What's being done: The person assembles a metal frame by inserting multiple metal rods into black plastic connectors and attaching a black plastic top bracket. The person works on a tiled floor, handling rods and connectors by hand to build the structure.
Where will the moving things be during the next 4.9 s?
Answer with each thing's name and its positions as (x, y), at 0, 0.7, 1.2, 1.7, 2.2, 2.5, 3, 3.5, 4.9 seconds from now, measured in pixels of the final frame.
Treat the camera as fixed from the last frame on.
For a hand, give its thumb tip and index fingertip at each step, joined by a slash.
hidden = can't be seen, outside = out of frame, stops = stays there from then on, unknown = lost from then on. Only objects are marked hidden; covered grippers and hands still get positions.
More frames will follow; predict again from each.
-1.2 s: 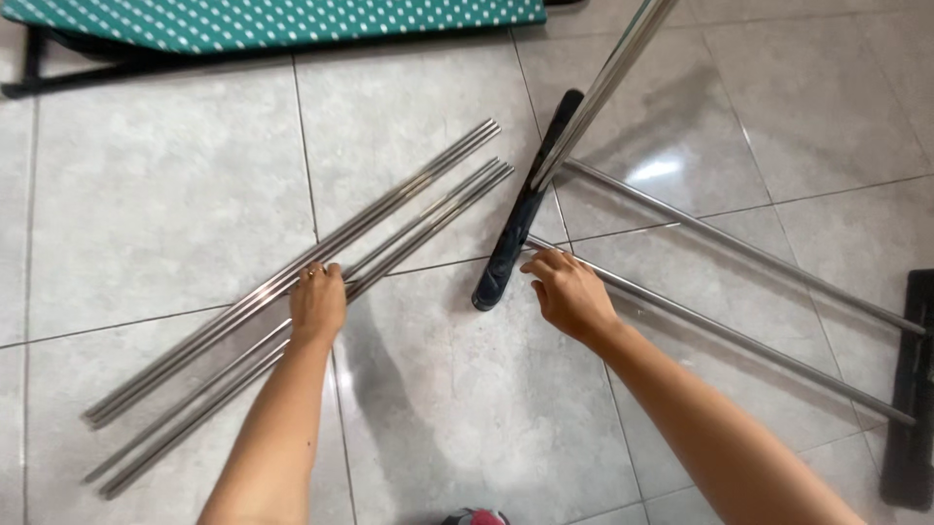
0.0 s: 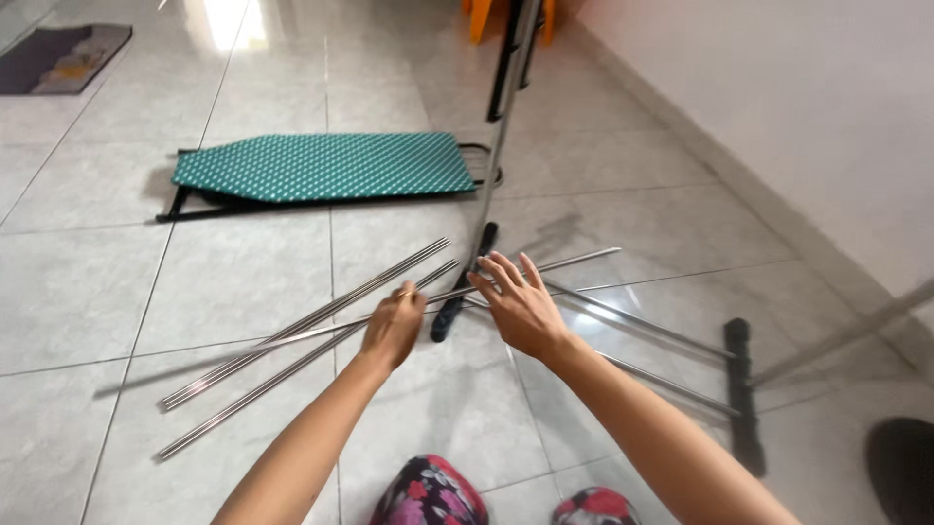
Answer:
thin steel rod: (401, 306) (678, 253) (783, 262) (746, 219) (743, 172) (791, 158) (747, 200) (736, 169) (832, 170)
steel drying rack with black plastic brackets: (613, 277) (613, 277) (613, 277) (613, 277) (667, 217) (654, 233) (653, 259) (646, 255) (671, 277)
left hand: (416, 306)/(417, 301) (572, 209)/(582, 202) (628, 166)/(647, 135) (513, 96)/(507, 44) (516, 36)/(495, 1) outside/(503, 14) (478, 46)/(502, 64) (495, 64)/(510, 85) (778, 118)/(788, 111)
right hand: (494, 305)/(472, 272) (687, 260)/(687, 250) (692, 194)/(677, 160) (681, 156)/(667, 121) (672, 137)/(666, 103) (679, 102)/(662, 70) (573, 101)/(568, 86) (565, 98)/(549, 89) (799, 97)/(792, 104)

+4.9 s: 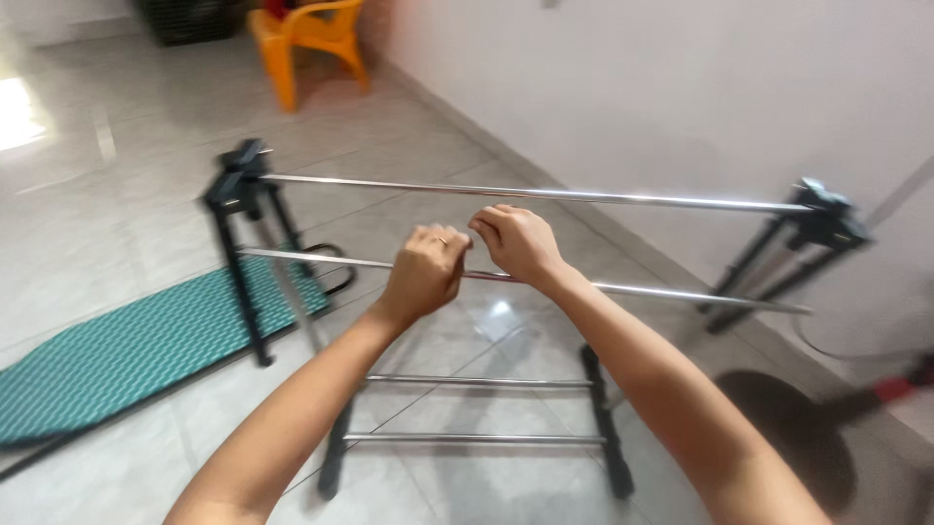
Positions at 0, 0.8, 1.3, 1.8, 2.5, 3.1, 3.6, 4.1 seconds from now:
thin steel rod: (518, 279) (498, 268) (486, 280) (451, 280) hidden hidden hidden hidden
steel drying rack with black plastic brackets: (504, 314) (489, 305) (477, 310) (472, 303) (452, 351) stops
left hand: (462, 249)/(467, 242) (526, 276)/(507, 270) (214, 260)/(179, 230) (175, 293)/(168, 243) (187, 466)/(190, 449) outside outside outside
right hand: (474, 223)/(475, 225) (532, 264)/(529, 260) (301, 282)/(294, 259) (231, 265)/(227, 263) (258, 416)/(230, 406) (284, 454)/(268, 452) (287, 452)/(269, 452) (256, 467)/(218, 457)

